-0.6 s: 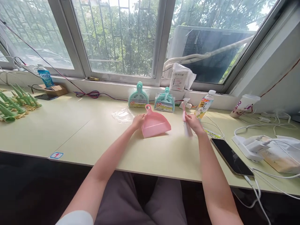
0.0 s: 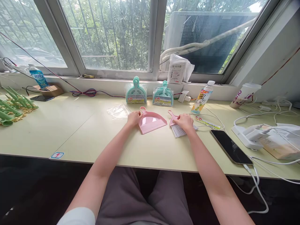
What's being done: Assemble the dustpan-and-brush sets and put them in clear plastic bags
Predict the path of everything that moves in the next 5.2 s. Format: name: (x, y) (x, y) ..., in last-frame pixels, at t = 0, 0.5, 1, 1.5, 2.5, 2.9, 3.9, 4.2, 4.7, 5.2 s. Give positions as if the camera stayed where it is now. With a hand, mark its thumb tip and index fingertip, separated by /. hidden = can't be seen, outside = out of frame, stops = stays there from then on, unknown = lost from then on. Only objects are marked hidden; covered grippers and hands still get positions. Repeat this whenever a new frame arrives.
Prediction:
pink dustpan: (151, 122) (162, 123) (165, 127) (165, 126) (165, 125) (166, 124) stops
pink hand brush: (176, 125) (167, 129) (167, 127) (166, 126) (166, 124) (166, 123) stops
black smartphone: (230, 147) (230, 147) (230, 147) (230, 147) (230, 147) (230, 147) (217, 143) (214, 144) (205, 152) (206, 152)
left hand: (142, 114)/(141, 117) (155, 119)/(153, 124) (160, 123)/(156, 126) (154, 122)/(157, 122) (152, 122)/(156, 122) (151, 121)/(156, 121) (153, 121)/(157, 121) stops
right hand: (175, 120)/(177, 120) (164, 122)/(165, 123) (162, 122)/(162, 122) (160, 122)/(158, 121) (160, 122)/(159, 122) (176, 116)/(177, 112) (215, 149)/(223, 140) (211, 149)/(223, 146) (201, 159)/(214, 152) (201, 160)/(215, 154)

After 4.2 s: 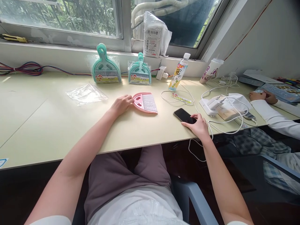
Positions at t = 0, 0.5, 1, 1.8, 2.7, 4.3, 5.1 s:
pink dustpan: (144, 103) (145, 103) (145, 103) (145, 103) (141, 103) hidden (131, 97)
pink hand brush: (145, 103) (145, 103) (146, 102) (146, 102) (141, 102) hidden (131, 98)
black smartphone: (185, 117) (178, 125) (179, 125) (179, 125) (194, 111) (199, 116) (199, 116)
right hand: (182, 122)/(191, 118) (175, 132)/(185, 124) (175, 132)/(185, 125) (175, 133)/(184, 126) (192, 114)/(199, 113) (167, 98)/(168, 97) (165, 98)/(165, 95)

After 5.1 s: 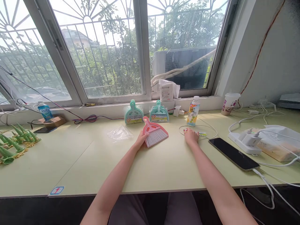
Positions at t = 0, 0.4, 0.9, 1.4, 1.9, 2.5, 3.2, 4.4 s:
pink dustpan: (154, 133) (154, 133) (155, 132) (156, 131) (157, 129) (156, 128) (160, 128) (159, 131)
pink hand brush: (154, 134) (154, 134) (155, 132) (155, 130) (156, 128) (155, 128) (159, 127) (158, 130)
colorful paper label: (199, 133) (189, 130) (159, 143) (160, 144) (161, 136) (160, 134) (163, 132) (162, 135)
clear plastic bag: (120, 134) (120, 134) (120, 134) (120, 134) (120, 134) (120, 134) (121, 133) (130, 135)
right hand: (187, 133)/(187, 130) (187, 127)/(185, 125) (157, 137)/(155, 137) (161, 133)/(159, 132) (163, 133)/(165, 131) (163, 131)/(163, 130) (164, 132)/(165, 131) (163, 134)/(164, 133)

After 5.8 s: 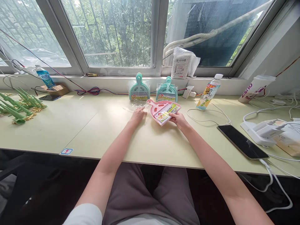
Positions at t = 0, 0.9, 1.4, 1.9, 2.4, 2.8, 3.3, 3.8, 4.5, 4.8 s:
pink dustpan: (164, 111) (162, 115) (165, 111) (167, 107) (164, 110) (167, 104) (167, 104) (162, 108) (164, 105) (163, 105)
pink hand brush: (162, 110) (160, 114) (163, 110) (166, 106) (162, 110) (166, 103) (166, 104) (161, 108) (163, 105) (162, 105)
colorful paper label: (167, 114) (167, 118) (169, 114) (170, 110) (167, 114) (170, 109) (170, 109) (167, 113) (168, 111) (167, 110)
clear plastic bag: (137, 109) (140, 106) (143, 103) (145, 100) (147, 102) (148, 91) (139, 90) (145, 94) (151, 97) (153, 96)
left hand: (142, 113)/(147, 114) (141, 113)/(147, 105) (142, 112)/(150, 103) (143, 110)/(153, 103) (150, 111)/(158, 104) (141, 97)/(135, 94) (137, 100)/(137, 94) (142, 105)/(143, 97) (150, 108)/(155, 101) (153, 107)/(156, 101)

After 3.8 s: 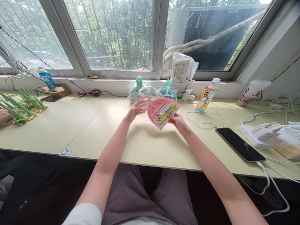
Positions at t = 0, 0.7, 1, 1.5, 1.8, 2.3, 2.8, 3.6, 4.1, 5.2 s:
pink dustpan: (162, 111) (163, 108) (162, 108) (163, 108) (164, 107) (166, 106) (161, 111) (161, 111) (162, 110) (168, 104)
pink hand brush: (161, 110) (162, 107) (162, 107) (162, 107) (163, 107) (166, 106) (161, 110) (161, 110) (161, 108) (168, 104)
colorful paper label: (166, 116) (167, 113) (166, 113) (166, 112) (168, 112) (170, 111) (165, 115) (167, 114) (169, 111) (171, 111)
clear plastic bag: (145, 97) (150, 100) (152, 99) (154, 99) (160, 100) (162, 101) (160, 105) (158, 107) (159, 107) (168, 104)
left hand: (142, 107)/(143, 100) (150, 111)/(154, 104) (152, 110)/(155, 103) (156, 108)/(159, 105) (158, 110)/(162, 109) (152, 105)/(143, 99) (160, 115)/(159, 109) (158, 117)/(161, 116) (164, 118)/(167, 117) (164, 113)/(166, 109)
right hand: (167, 115)/(166, 113) (169, 113)/(167, 112) (168, 113)/(168, 111) (168, 113)/(168, 112) (169, 112)/(170, 111) (170, 112)/(171, 111) (164, 116)/(164, 114) (165, 115)/(166, 113) (166, 115)/(167, 113) (172, 112)/(173, 110)

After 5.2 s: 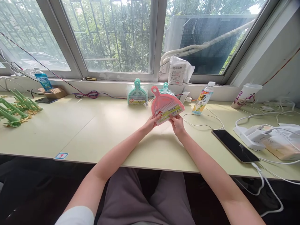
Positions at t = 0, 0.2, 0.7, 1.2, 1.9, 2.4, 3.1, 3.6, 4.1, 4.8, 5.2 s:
pink dustpan: (166, 106) (166, 106) (155, 106) (153, 108) (154, 115) (156, 115) (161, 112) (155, 108) (136, 101) (137, 97) (137, 97)
pink hand brush: (165, 106) (166, 106) (154, 106) (153, 107) (154, 114) (155, 114) (161, 112) (155, 109) (136, 101) (137, 98) (137, 98)
colorful paper label: (169, 113) (169, 113) (157, 111) (156, 112) (156, 117) (157, 119) (161, 119) (154, 115) (136, 106) (137, 103) (137, 104)
clear plastic bag: (166, 107) (166, 107) (155, 107) (154, 110) (155, 115) (156, 116) (161, 114) (155, 109) (136, 101) (137, 98) (137, 98)
left hand: (162, 115)/(164, 111) (161, 115)/(161, 108) (151, 112)/(151, 106) (149, 113)/(151, 107) (150, 113)/(153, 113) (149, 120)/(154, 115) (154, 113)/(157, 112) (143, 113)/(144, 113) (127, 106)/(128, 107) (127, 103)/(126, 103) (127, 103)/(126, 102)
right hand: (170, 114)/(171, 112) (169, 114)/(170, 112) (165, 117)/(163, 115) (172, 117)/(170, 112) (168, 116)/(167, 118) (168, 117)/(167, 119) (170, 118)/(171, 114) (162, 116)/(164, 112) (146, 106)/(145, 104) (146, 103)/(148, 107) (165, 101)/(170, 100)

